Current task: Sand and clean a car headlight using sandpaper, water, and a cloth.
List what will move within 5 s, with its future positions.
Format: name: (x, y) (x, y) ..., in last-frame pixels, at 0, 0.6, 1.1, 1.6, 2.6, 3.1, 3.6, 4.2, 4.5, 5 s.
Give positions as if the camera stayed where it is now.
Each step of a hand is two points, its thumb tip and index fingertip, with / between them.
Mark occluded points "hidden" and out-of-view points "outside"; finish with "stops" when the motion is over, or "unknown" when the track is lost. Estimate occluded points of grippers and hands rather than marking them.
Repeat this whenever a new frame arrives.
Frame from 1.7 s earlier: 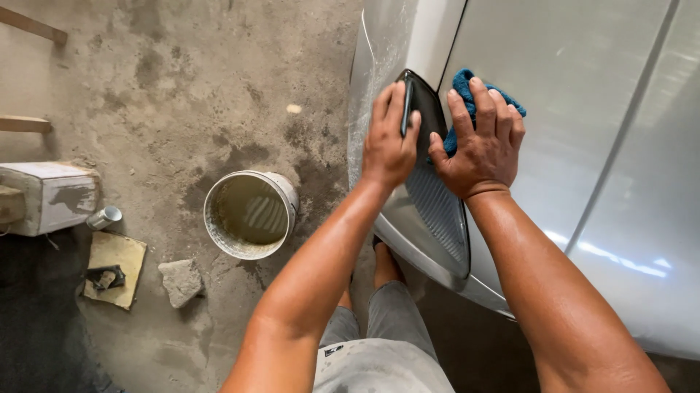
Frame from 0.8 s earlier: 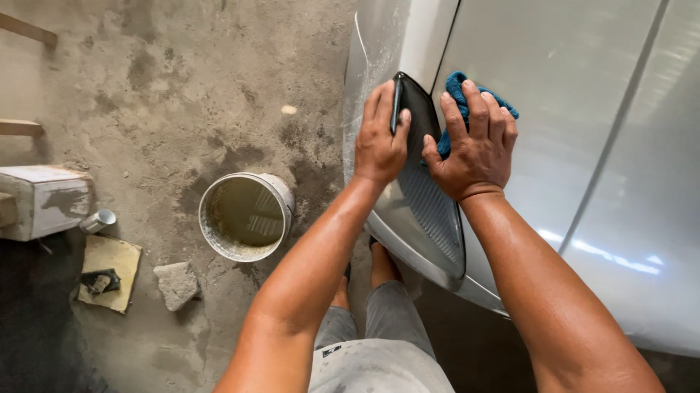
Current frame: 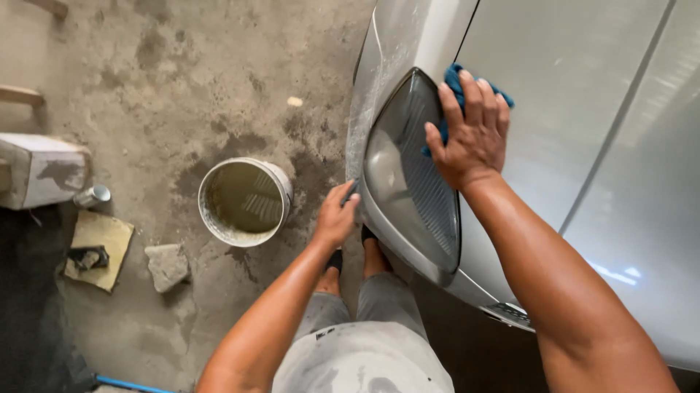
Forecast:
dark folded sandpaper: (351, 191) (304, 221) (388, 162) (385, 159) (379, 157) (373, 157) (378, 150) (383, 144) (382, 149) (377, 146)
blue cloth: (469, 99) (382, 195) (475, 124) (476, 124) (473, 123) (474, 123) (474, 123) (468, 126) stops
left hand: (355, 197)/(351, 182) (309, 223)/(305, 209) (397, 167)/(382, 146) (395, 162)/(382, 138) (388, 160)/(377, 138) (382, 155)/(374, 136) (387, 149)/(377, 130) (393, 146)/(381, 128) (392, 150)/(382, 129) (385, 147)/(375, 128)
right hand: (429, 130)/(443, 88) (379, 221)/(373, 204) (440, 154)/(451, 119) (441, 150)/(453, 118) (439, 149)/(451, 118) (439, 154)/(450, 118) (439, 151)/(450, 119) (436, 155)/(444, 121) stops

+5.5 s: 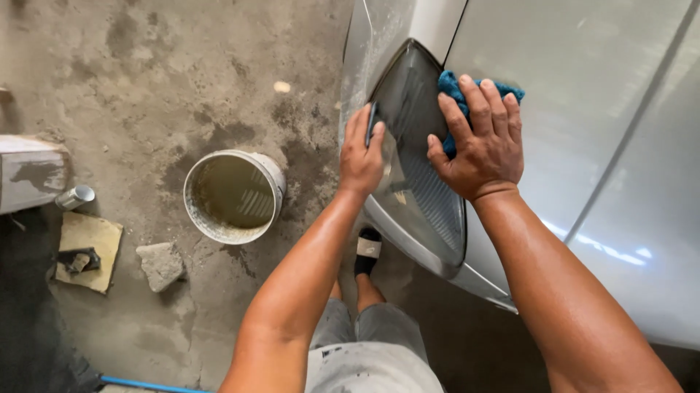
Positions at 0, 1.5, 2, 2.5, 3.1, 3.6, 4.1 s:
dark folded sandpaper: (371, 124) (393, 158) (403, 167) (399, 195) (294, 250) (374, 163) (400, 194)
blue cloth: (470, 104) (472, 106) (469, 105) (472, 101) (373, 151) (453, 115) (448, 121)
left hand: (379, 125)/(368, 105) (405, 161)/(384, 126) (411, 176)/(403, 140) (403, 215)/(405, 172) (298, 257)/(291, 234) (380, 167)/(368, 140) (422, 198)/(389, 173)
right hand: (434, 141)/(444, 101) (433, 139)/(443, 100) (444, 135)/(443, 98) (443, 136)/(444, 97) (362, 189)/(353, 166) (432, 144)/(423, 118) (424, 156)/(419, 127)

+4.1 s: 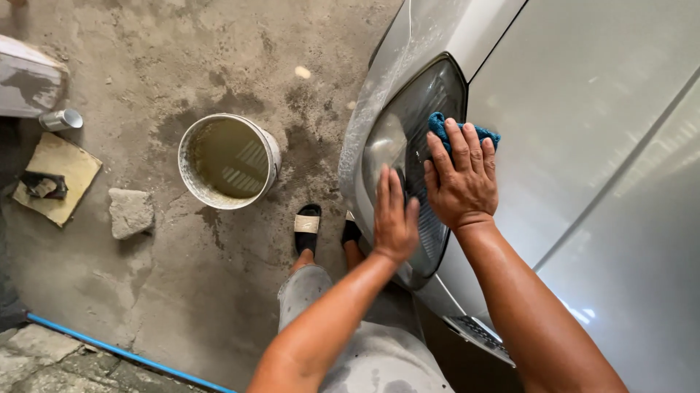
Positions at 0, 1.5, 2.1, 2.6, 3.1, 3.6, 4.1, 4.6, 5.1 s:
dark folded sandpaper: (398, 192) (387, 195) (378, 176) (365, 190) (368, 169) (365, 170) (363, 176) (364, 173) (281, 231)
blue cloth: (459, 135) (459, 138) (461, 137) (459, 138) (460, 137) (460, 137) (458, 138) (457, 138) (412, 101)
left hand: (417, 201)/(393, 170) (408, 213)/(380, 179) (392, 184)/(371, 156) (371, 195)/(364, 175) (368, 178)/(366, 156) (363, 175)/(364, 153) (363, 182)/(363, 161) (365, 181)/(363, 160) (279, 241)/(288, 222)
right hand: (429, 161)/(432, 134) (428, 162)/(432, 134) (428, 162)/(432, 134) (426, 163)/(431, 135) (428, 163)/(433, 135) (428, 162)/(433, 134) (427, 163)/(432, 135) (423, 165)/(431, 134) (368, 132)/(377, 104)

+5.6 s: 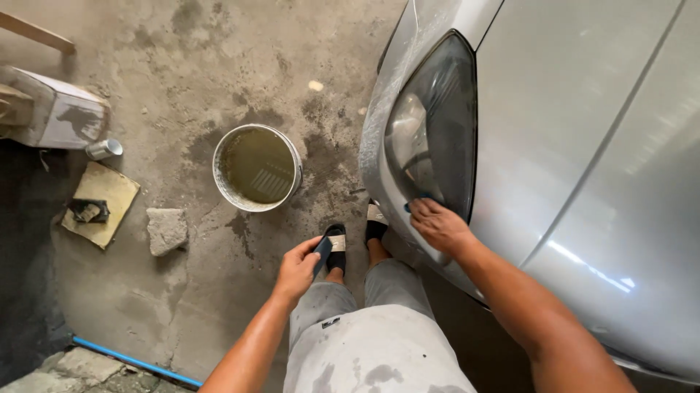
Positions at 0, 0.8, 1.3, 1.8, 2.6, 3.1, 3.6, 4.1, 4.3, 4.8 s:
dark folded sandpaper: (320, 253) (378, 259) (377, 253) (364, 247) (405, 141) (429, 169) (418, 175) (411, 142) (413, 152) (419, 96)
blue cloth: (418, 210) (404, 274) (460, 237) (413, 167) (460, 136) stops
left hand: (315, 254)/(322, 239) (385, 277)/(396, 248) (373, 267)/(385, 233) (366, 259)/(367, 231) (405, 157)/(397, 128) (454, 177)/(417, 149) (434, 188)/(416, 162) (426, 152)/(414, 142) (426, 160)/(415, 151) (421, 108)/(415, 103)
right hand: (422, 227)/(415, 212) (392, 285)/(407, 258) (456, 232)/(463, 214) (418, 183)/(403, 154) (464, 148)/(461, 115) stops

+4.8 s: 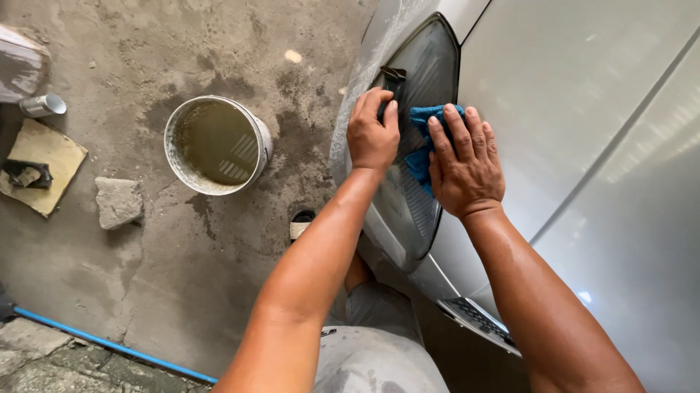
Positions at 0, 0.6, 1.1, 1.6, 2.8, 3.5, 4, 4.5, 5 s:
dark folded sandpaper: (390, 91) (386, 119) (367, 117) (383, 98) (380, 134) (372, 189) (375, 201) (380, 133) (404, 80)
left hand: (391, 106)/(386, 98) (390, 129)/(384, 122) (371, 127)/(365, 122) (386, 112)/(380, 103) (388, 148)/(380, 137) (381, 194)/(371, 183) (379, 201)/(372, 195) (386, 145)/(380, 134) (404, 102)/(401, 88)

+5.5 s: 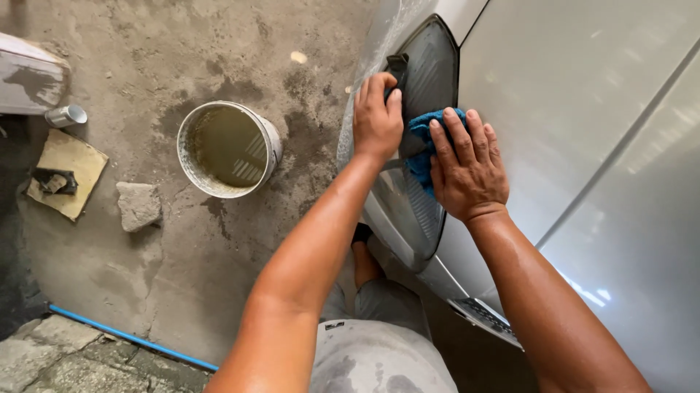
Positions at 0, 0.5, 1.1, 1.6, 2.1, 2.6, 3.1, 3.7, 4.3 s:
dark folded sandpaper: (395, 75) (394, 89) (403, 78) (398, 96) (407, 108) (398, 143) (406, 165) (399, 149) (382, 162)
blue cloth: (431, 145) (431, 143) (430, 140) (432, 143) (438, 138) stops
left hand: (396, 100)/(390, 89) (397, 108)/(389, 98) (405, 107)/(398, 96) (401, 114)/(395, 103) (409, 124)/(404, 111) (404, 158)/(398, 148) (409, 177)/(406, 167) (404, 169)/(398, 159) (390, 168)/(381, 160)
right hand: (433, 158)/(432, 125) (434, 157)/(435, 122) (433, 156)/(434, 121) (436, 156)/(437, 121) (436, 157)/(443, 119) (432, 159)/(447, 117) (442, 160)/(451, 115) stops

